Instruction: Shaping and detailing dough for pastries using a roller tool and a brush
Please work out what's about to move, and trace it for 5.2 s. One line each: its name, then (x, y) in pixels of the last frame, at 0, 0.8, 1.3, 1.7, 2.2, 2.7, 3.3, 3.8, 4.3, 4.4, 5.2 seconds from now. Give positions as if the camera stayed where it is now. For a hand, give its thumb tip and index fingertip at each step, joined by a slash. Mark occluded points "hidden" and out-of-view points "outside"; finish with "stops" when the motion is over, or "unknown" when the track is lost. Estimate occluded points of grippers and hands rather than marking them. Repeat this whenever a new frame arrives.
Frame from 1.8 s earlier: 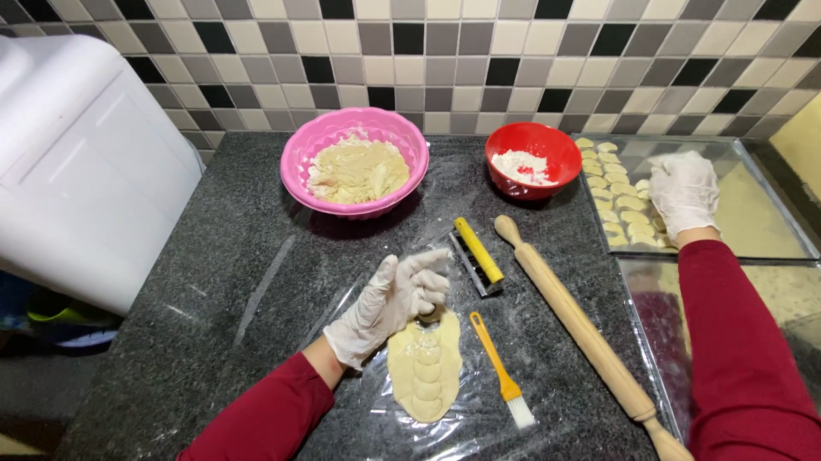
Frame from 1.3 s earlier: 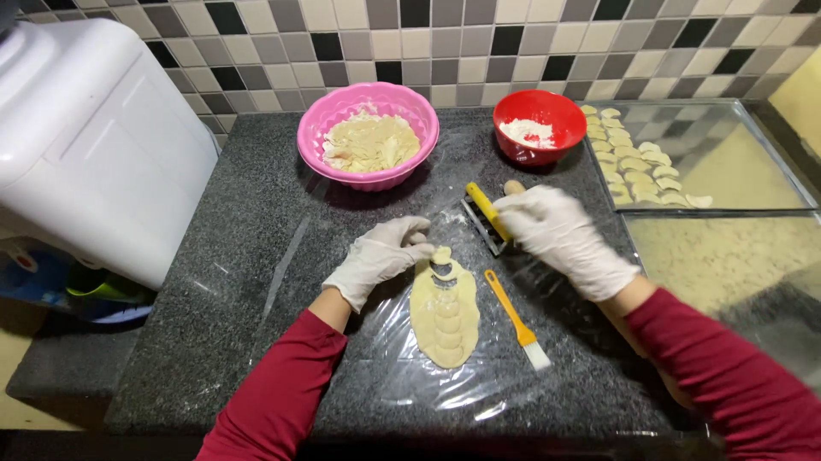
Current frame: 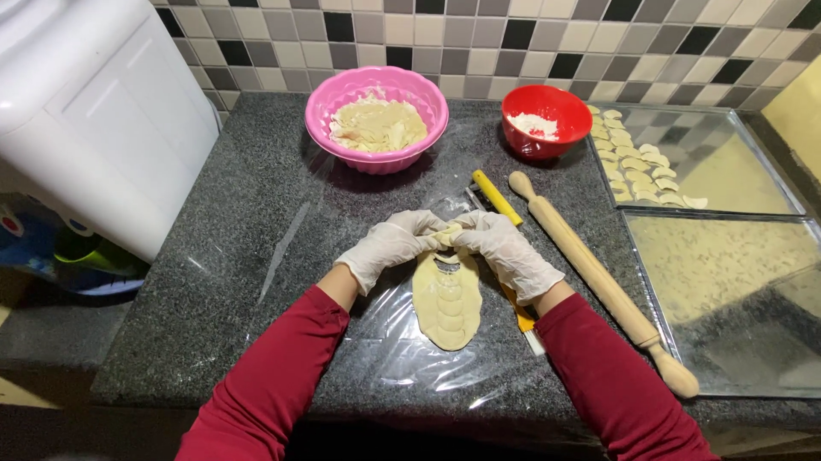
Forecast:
left hand: (444, 246)/(455, 232) (459, 248)/(463, 232) (455, 237)/(454, 236) (452, 233)/(451, 238) (450, 221)/(450, 231) (447, 222)/(444, 232) (426, 209)/(422, 217) (446, 228)/(447, 226) (443, 229)/(430, 231) (441, 226)/(428, 229) (422, 226)/(430, 222)

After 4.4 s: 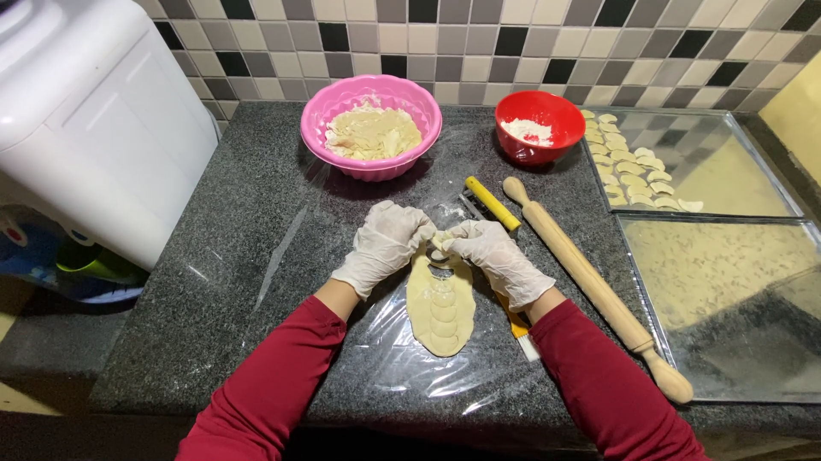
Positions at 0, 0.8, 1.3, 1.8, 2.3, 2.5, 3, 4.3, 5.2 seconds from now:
small crescent dough piece: (440, 241) (445, 238) (444, 234) (446, 233) (451, 233) (451, 233) (459, 219) (449, 224) (446, 226)
left hand: (434, 231)/(421, 234) (416, 231)/(423, 227) (430, 235)/(417, 233) (419, 231)/(418, 231) (453, 251)/(444, 251) (456, 252)/(450, 250) (444, 217)/(444, 206) (458, 228)/(455, 207) (432, 202)/(440, 204)
right hand: (438, 246)/(442, 241) (446, 237)/(445, 236) (449, 228)/(451, 230) (454, 225)/(454, 229) (437, 235)/(446, 229) (434, 233)/(445, 225) (451, 214)/(447, 204) (444, 223)/(452, 215) (446, 222)/(452, 217)

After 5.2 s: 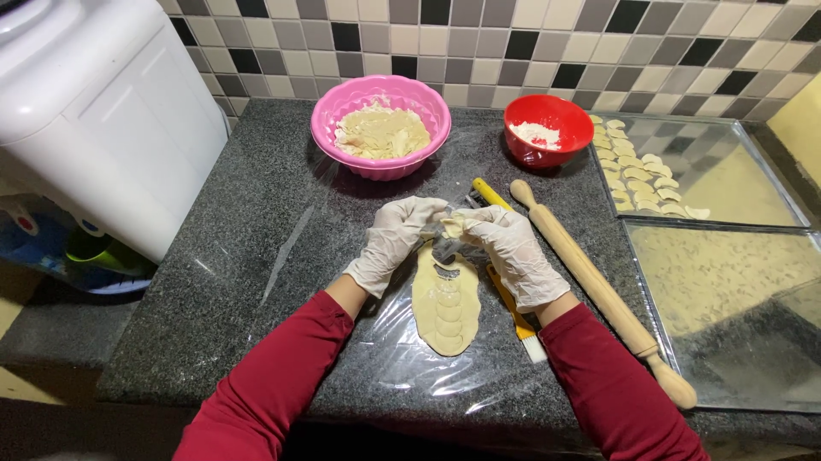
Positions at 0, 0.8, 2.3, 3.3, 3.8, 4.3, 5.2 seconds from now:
left hand: (440, 201)/(447, 204) (462, 224)/(457, 211) (459, 222)/(456, 213) (460, 222)/(458, 215) (455, 218)/(457, 215) (460, 219)/(457, 215) (468, 228)/(461, 209)

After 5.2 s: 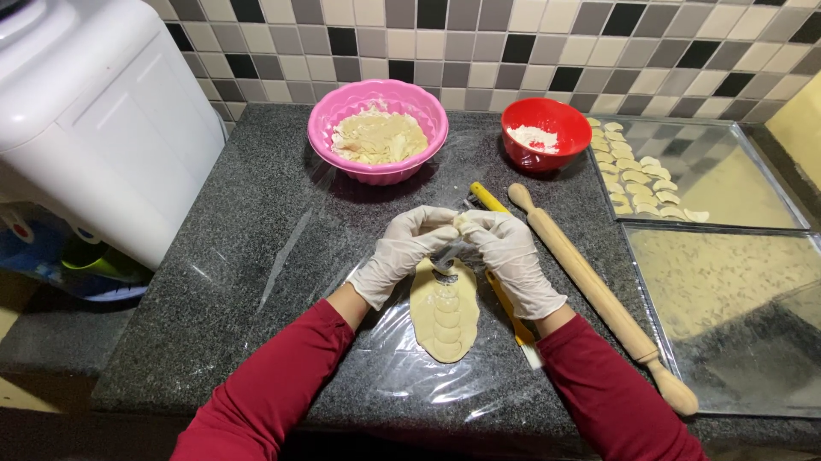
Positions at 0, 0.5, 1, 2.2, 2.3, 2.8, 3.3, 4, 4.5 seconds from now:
right hand: (452, 223)/(455, 215) (451, 233)/(452, 222) (449, 232)/(452, 219) (448, 228)/(454, 225) (449, 226)/(456, 223) (453, 224)/(458, 220) (451, 229)/(458, 226) stops

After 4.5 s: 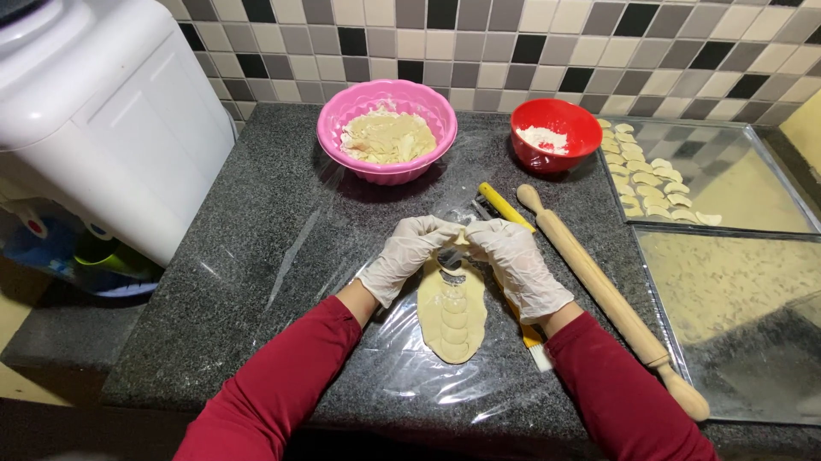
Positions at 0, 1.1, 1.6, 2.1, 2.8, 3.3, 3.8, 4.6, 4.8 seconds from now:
left hand: (465, 230)/(464, 226) (463, 238)/(464, 232) (467, 239)/(464, 240) (471, 238)/(469, 227) (465, 236)/(462, 232) (478, 241)/(473, 213) (475, 237)/(472, 214) (454, 219)/(463, 214) (441, 208)/(470, 214)

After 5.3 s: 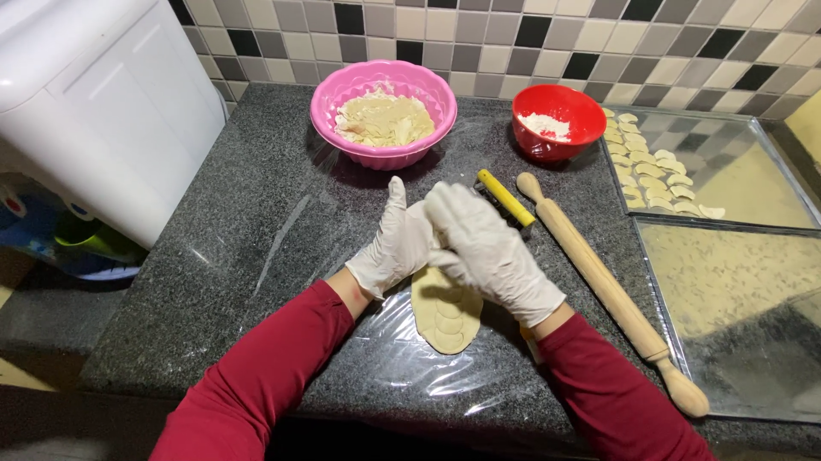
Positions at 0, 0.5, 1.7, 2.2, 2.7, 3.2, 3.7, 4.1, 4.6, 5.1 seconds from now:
orange-handled pastry brush: (526, 332) (526, 332) (558, 205) (563, 116) (586, 116) (583, 128) (480, 216) (481, 217) (467, 219) (476, 217)
small crescent dough piece: (448, 226) (440, 227) (436, 228) (433, 227) (432, 229) (442, 232) (447, 241) stops
left hand: (397, 178)/(459, 196) (432, 202)/(457, 200) (438, 215)/(447, 200) (434, 209)/(447, 202) (433, 210)/(445, 203) (416, 186)/(455, 206) (417, 189)/(467, 217) stops
right hand: (425, 259)/(430, 202) (453, 226)/(450, 183) (569, 176)/(569, 141) (567, 116)/(558, 106) (609, 99)/(618, 94) (610, 116)/(610, 110) (514, 185)/(499, 181) (504, 181)/(505, 182) (494, 183)/(486, 187) (504, 178)/(497, 185)

